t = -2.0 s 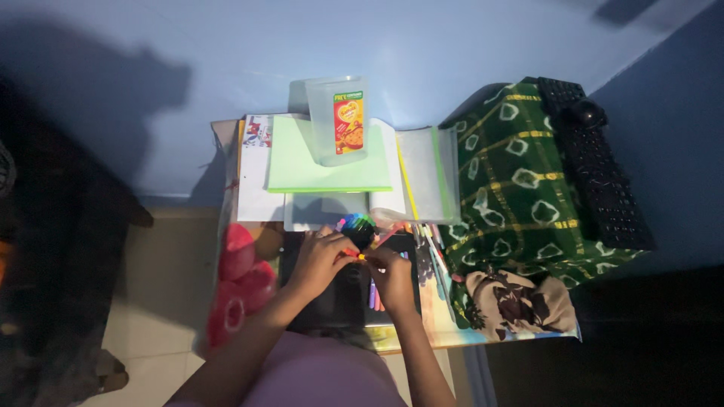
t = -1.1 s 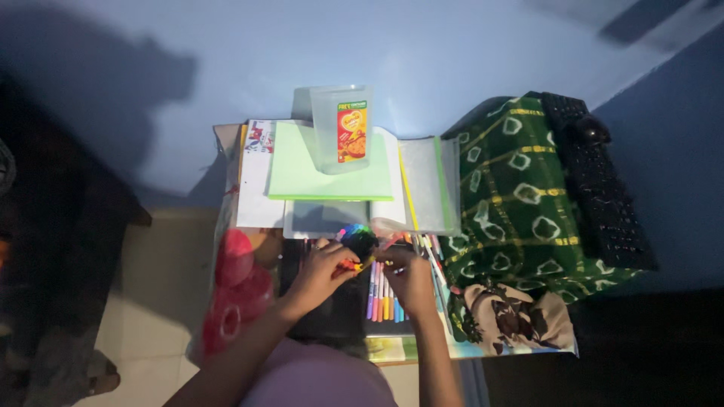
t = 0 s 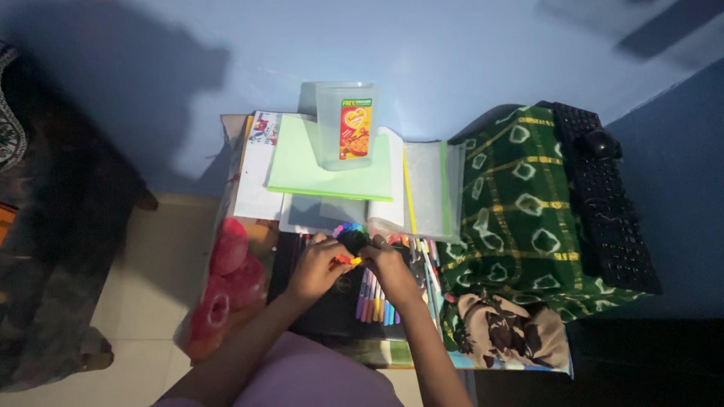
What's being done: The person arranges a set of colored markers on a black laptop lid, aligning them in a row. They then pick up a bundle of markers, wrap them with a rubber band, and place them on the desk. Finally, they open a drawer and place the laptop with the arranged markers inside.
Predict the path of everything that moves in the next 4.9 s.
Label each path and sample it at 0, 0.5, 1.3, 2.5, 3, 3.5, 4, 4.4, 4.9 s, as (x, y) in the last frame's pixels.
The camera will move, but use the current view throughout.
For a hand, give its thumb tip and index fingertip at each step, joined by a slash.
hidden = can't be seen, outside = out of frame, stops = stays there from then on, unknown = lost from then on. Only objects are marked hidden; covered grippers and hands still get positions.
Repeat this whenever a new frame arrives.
ring-shaped bundle of colored markers: (348, 245) (351, 242) (486, 176) (562, 115) (568, 113) (567, 114) (574, 112) stops
left hand: (350, 266)/(348, 259) (363, 270)/(348, 216) (494, 195)/(491, 144) (556, 141)/(550, 87) (564, 139)/(550, 98) (545, 134)/(533, 112) (458, 217)/(465, 203) (377, 284)/(387, 265) (373, 293)/(385, 271)
right hand: (365, 264)/(361, 253) (347, 269)/(365, 229) (464, 200)/(518, 178) (554, 130)/(612, 102) (560, 131)/(633, 102) (563, 132)/(630, 101) (505, 202)/(531, 182) (407, 285)/(409, 276) (395, 303)/(398, 294)

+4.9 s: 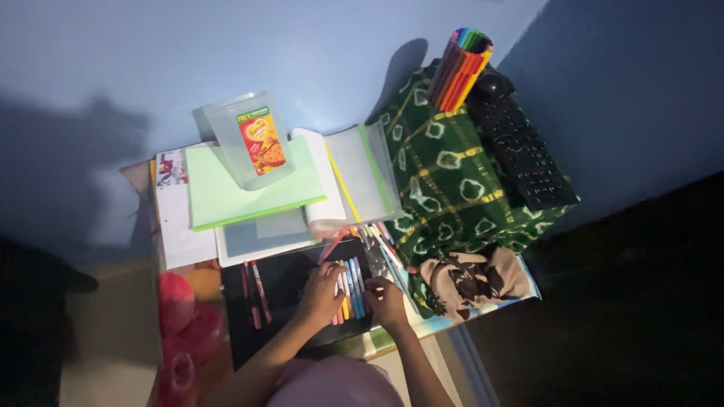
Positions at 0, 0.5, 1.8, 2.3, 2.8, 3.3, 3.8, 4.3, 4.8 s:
clear plastic folder with green strip: (362, 174) (362, 174) (362, 174) (358, 160) (355, 153) stops
left hand: (342, 293)/(346, 270) (357, 301)/(367, 280) (364, 254)/(368, 224) (364, 220)/(357, 188) (352, 230)/(352, 191) (346, 220)/(351, 184) (350, 215)/(351, 183) (341, 216)/(341, 181) (358, 215)/(346, 180)
right hand: (367, 295)/(367, 285) (401, 297)/(404, 283) (391, 215)/(393, 202) (406, 221)/(403, 206) (389, 235)/(385, 229) (385, 243)/(380, 238) (367, 230)/(365, 215) (342, 228)/(358, 202) (356, 231)/(367, 223)

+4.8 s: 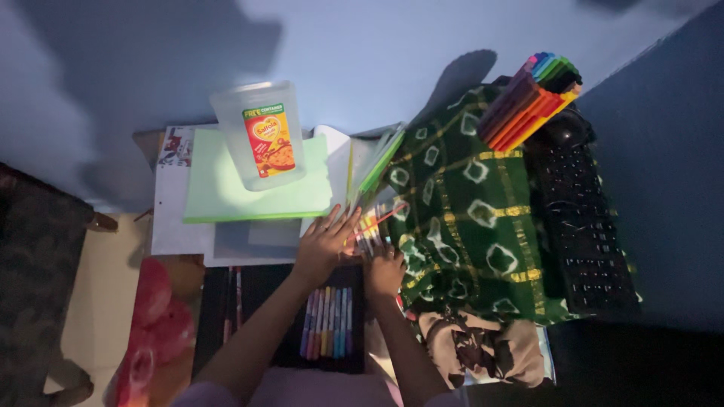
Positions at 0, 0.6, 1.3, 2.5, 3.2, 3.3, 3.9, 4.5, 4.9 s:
clear plastic folder with green strip: (374, 167) (384, 198) stops
pale pink pen: hidden hidden (371, 301) (244, 314) (247, 307) (251, 308) (338, 297) (359, 252) (356, 241)
left hand: (362, 251)/(357, 208) (357, 269)/(374, 254) (342, 312)/(347, 299) (227, 291)/(228, 275) (235, 292)/(236, 283) (236, 291)/(237, 281) (318, 265)/(325, 248) (322, 261)/(325, 250) (322, 261)/(332, 249)
right hand: (364, 254)/(379, 247) (386, 286)/(389, 276) (382, 300)/(396, 286) (251, 339)/(256, 325) (252, 333)/(255, 318) (255, 335)/(258, 321) (346, 285)/(344, 266) (350, 242)/(347, 236) (340, 239)/(341, 234)

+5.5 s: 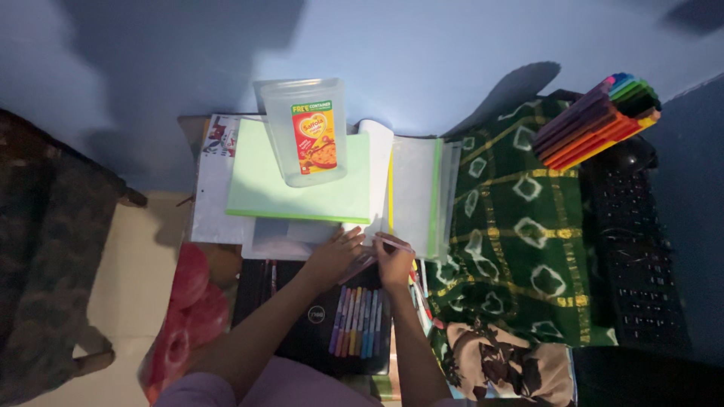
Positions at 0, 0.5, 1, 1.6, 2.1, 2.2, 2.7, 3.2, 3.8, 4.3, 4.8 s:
pale pink pen: (394, 244) (347, 278) (266, 327) (273, 311) (270, 305) stops
light blue pen: (399, 349) (399, 349) (399, 349) (399, 349) (399, 349) (399, 349) (409, 335) (418, 323) (426, 329) (390, 332) (308, 321)
left hand: (355, 260)/(363, 249) (305, 272)/(320, 253) (252, 296)/(259, 279) (256, 297)/(258, 279) (253, 291)/(255, 277) (257, 292)/(259, 275) (356, 322)/(373, 309) (396, 349)/(409, 333) (398, 331)/(417, 306) (372, 336)/(371, 326) (302, 322)/(293, 323)
right hand: (376, 238)/(379, 233) (352, 275)/(351, 248) (286, 297)/(290, 291) (285, 295)/(292, 286) (284, 299)/(290, 288) (296, 302)/(301, 292) (413, 327)/(415, 322) (408, 335)/(416, 342) (426, 325)/(428, 319) (408, 313)/(410, 306) (324, 301)/(327, 294)

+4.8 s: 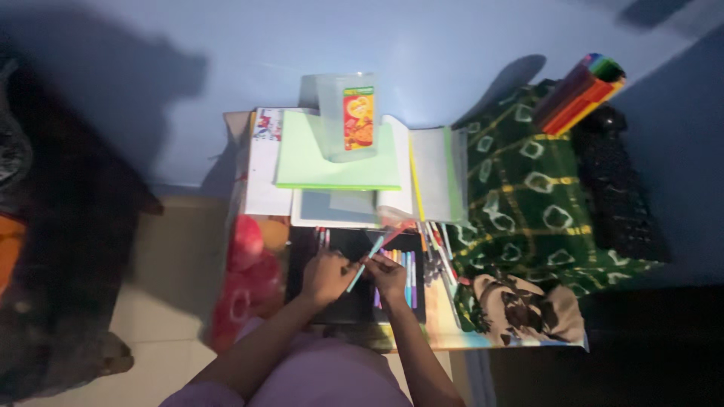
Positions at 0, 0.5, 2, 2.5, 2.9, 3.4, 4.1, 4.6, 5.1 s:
light blue pen: (364, 263) (332, 258) (325, 262) stops
white pen with red cap: hidden hidden hidden hidden (449, 249) (397, 249) (364, 242) (371, 243) (348, 235)
left hand: (357, 267)/(347, 270) (310, 259)/(306, 240) (421, 280)/(434, 264) (431, 279)/(439, 264) (432, 259)/(433, 230) (381, 231)/(380, 228) (361, 237)/(361, 236) (329, 227)/(328, 227) (329, 231)/(327, 233)
right hand: (366, 260)/(366, 256) (331, 262)/(339, 250) (446, 277)/(453, 271) (446, 276)/(451, 272) (458, 271)/(457, 265) (410, 272)/(409, 265) (362, 246)/(352, 255) (405, 247)/(390, 247) (384, 242)/(370, 240)

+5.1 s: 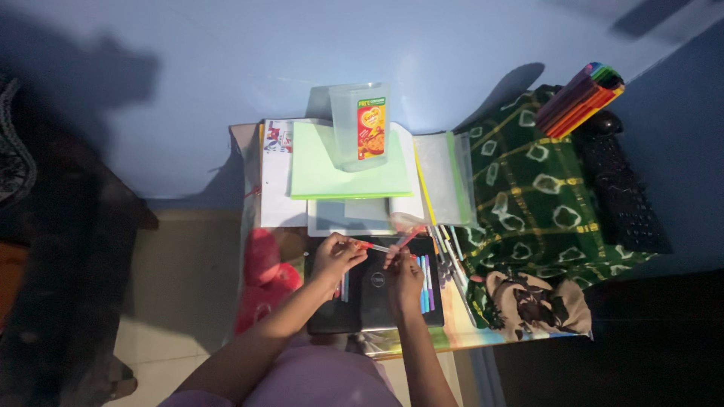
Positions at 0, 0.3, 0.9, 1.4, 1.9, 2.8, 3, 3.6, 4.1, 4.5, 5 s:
white pen with red cap: (374, 246) (373, 244) (368, 261) (354, 264) stops
slim grey-white pen: hidden hidden hidden hidden hidden hidden (463, 294) (455, 294) (436, 275) (396, 273) (344, 269)
left hand: (354, 243)/(351, 244) (353, 242)/(350, 242) (320, 254)/(318, 246) (325, 265)/(324, 255) (334, 257)/(334, 251) (433, 286)/(443, 276) (443, 299)/(455, 284) (454, 303)/(462, 284) (439, 288)/(443, 267) (396, 284)/(397, 266) (338, 272)/(333, 253)
right hand: (408, 251)/(393, 250) (405, 248)/(391, 246) (370, 279)/(375, 273) (354, 286)/(357, 279) (357, 285)/(362, 276) (456, 297)/(458, 290) (467, 304)/(465, 293) (459, 303)/(459, 296) (435, 285)/(430, 277) (393, 275)/(392, 271) (357, 273)/(362, 267)

